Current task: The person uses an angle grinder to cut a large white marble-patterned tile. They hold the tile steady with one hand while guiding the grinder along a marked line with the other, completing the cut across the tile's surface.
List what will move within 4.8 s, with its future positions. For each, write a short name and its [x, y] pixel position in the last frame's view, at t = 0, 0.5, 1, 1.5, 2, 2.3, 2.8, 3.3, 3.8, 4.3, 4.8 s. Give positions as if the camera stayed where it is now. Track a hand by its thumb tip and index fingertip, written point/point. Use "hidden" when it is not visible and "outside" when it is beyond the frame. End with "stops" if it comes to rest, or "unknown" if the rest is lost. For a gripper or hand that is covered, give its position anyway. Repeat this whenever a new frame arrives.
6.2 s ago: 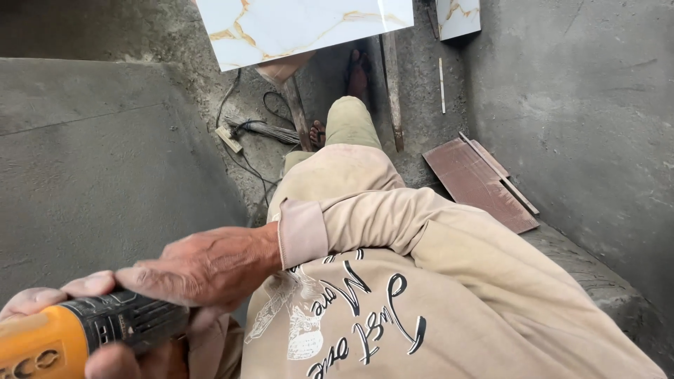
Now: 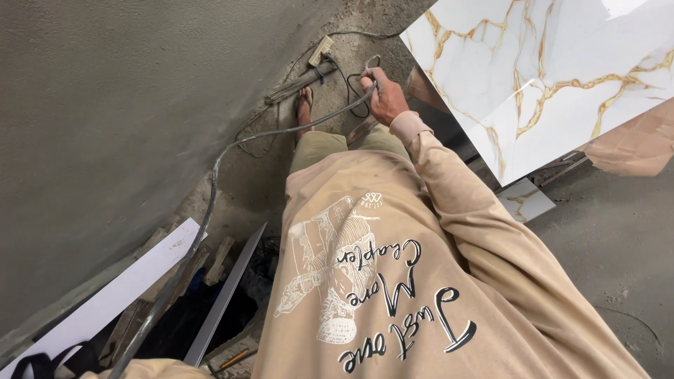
orange angle grinder: hidden hidden [54, 210] outside [33, 217] [67, 205] [180, 122] [430, 98] [549, 18] outside outside
right hand: [365, 80]/[364, 80] [357, 136]/[361, 111] [220, 246]/[226, 180] [176, 241]/[190, 182] [176, 221]/[184, 178] [199, 222]/[211, 176] [250, 215]/[278, 171] [393, 172]/[411, 146] [506, 90]/[507, 78] [580, 104]/[626, 91] [573, 103]/[633, 81]

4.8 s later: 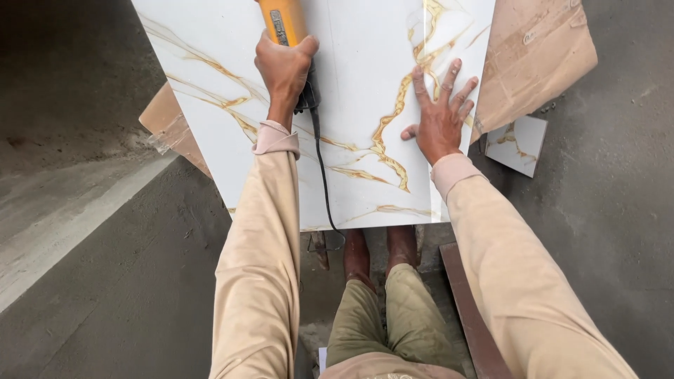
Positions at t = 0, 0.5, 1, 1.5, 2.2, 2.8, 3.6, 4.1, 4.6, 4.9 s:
orange angle grinder: [284, 23] [292, 9] [292, 9] [293, 12] [293, 15] [294, 18] [297, 24] [298, 29] [297, 32] [298, 37]
left hand: [314, 41]/[295, 44] [316, 22]/[296, 27] [316, 24]/[295, 28] [317, 24]/[296, 30] [317, 26]/[296, 31] [317, 27]/[297, 30] [318, 33]/[299, 36] [316, 36]/[298, 39] [317, 41]/[299, 43] [316, 45]/[299, 49]

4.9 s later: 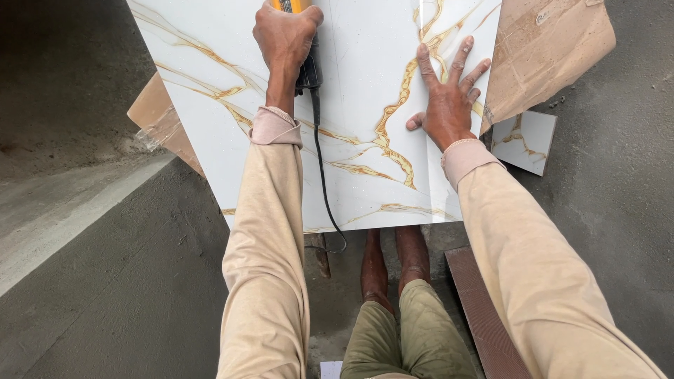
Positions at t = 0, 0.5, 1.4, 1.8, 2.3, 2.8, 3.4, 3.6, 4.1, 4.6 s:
left hand: [313, 16]/[294, 22] [315, 20]/[294, 25] [313, 29]/[293, 33] [314, 30]/[295, 34] [315, 32]/[295, 38] [316, 36]/[295, 41] [317, 39]/[296, 45] [316, 41]/[295, 47] stops

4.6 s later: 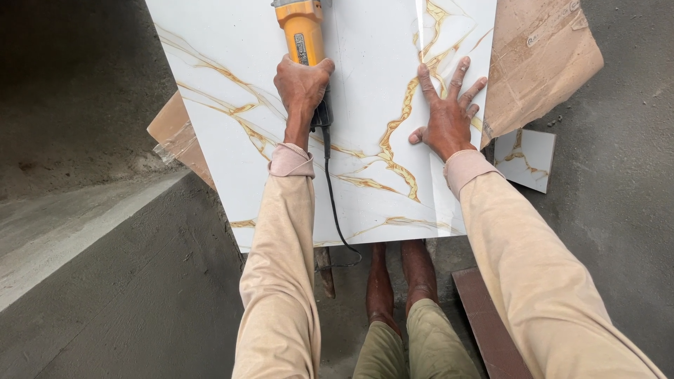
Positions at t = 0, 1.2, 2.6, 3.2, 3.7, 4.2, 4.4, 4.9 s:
orange angle grinder: [304, 43] [306, 49] [307, 58] [308, 61] [308, 65] [309, 68] stops
left hand: [327, 64]/[308, 70] [327, 70]/[309, 76] [329, 77]/[311, 84] [329, 80]/[311, 87] [329, 82]/[311, 90] [330, 85]/[311, 92] stops

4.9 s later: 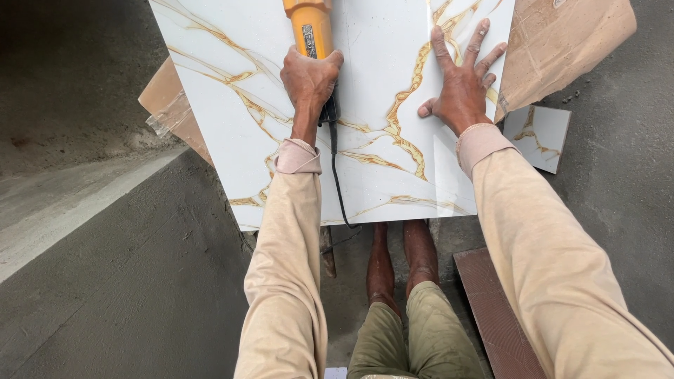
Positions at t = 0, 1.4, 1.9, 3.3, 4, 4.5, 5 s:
orange angle grinder: [313, 35] [315, 44] [315, 47] [317, 61] [317, 64] [317, 65] [318, 70]
left hand: [336, 54]/[314, 62] [338, 60]/[317, 70] [339, 64]/[319, 71] [341, 77]/[319, 82] [340, 83]/[320, 87] [339, 87]/[319, 91] [339, 90]/[319, 96]
right hand: [422, 115]/[436, 29] [421, 114]/[437, 28] [420, 111]/[439, 34] [441, 145]/[449, 81] stops

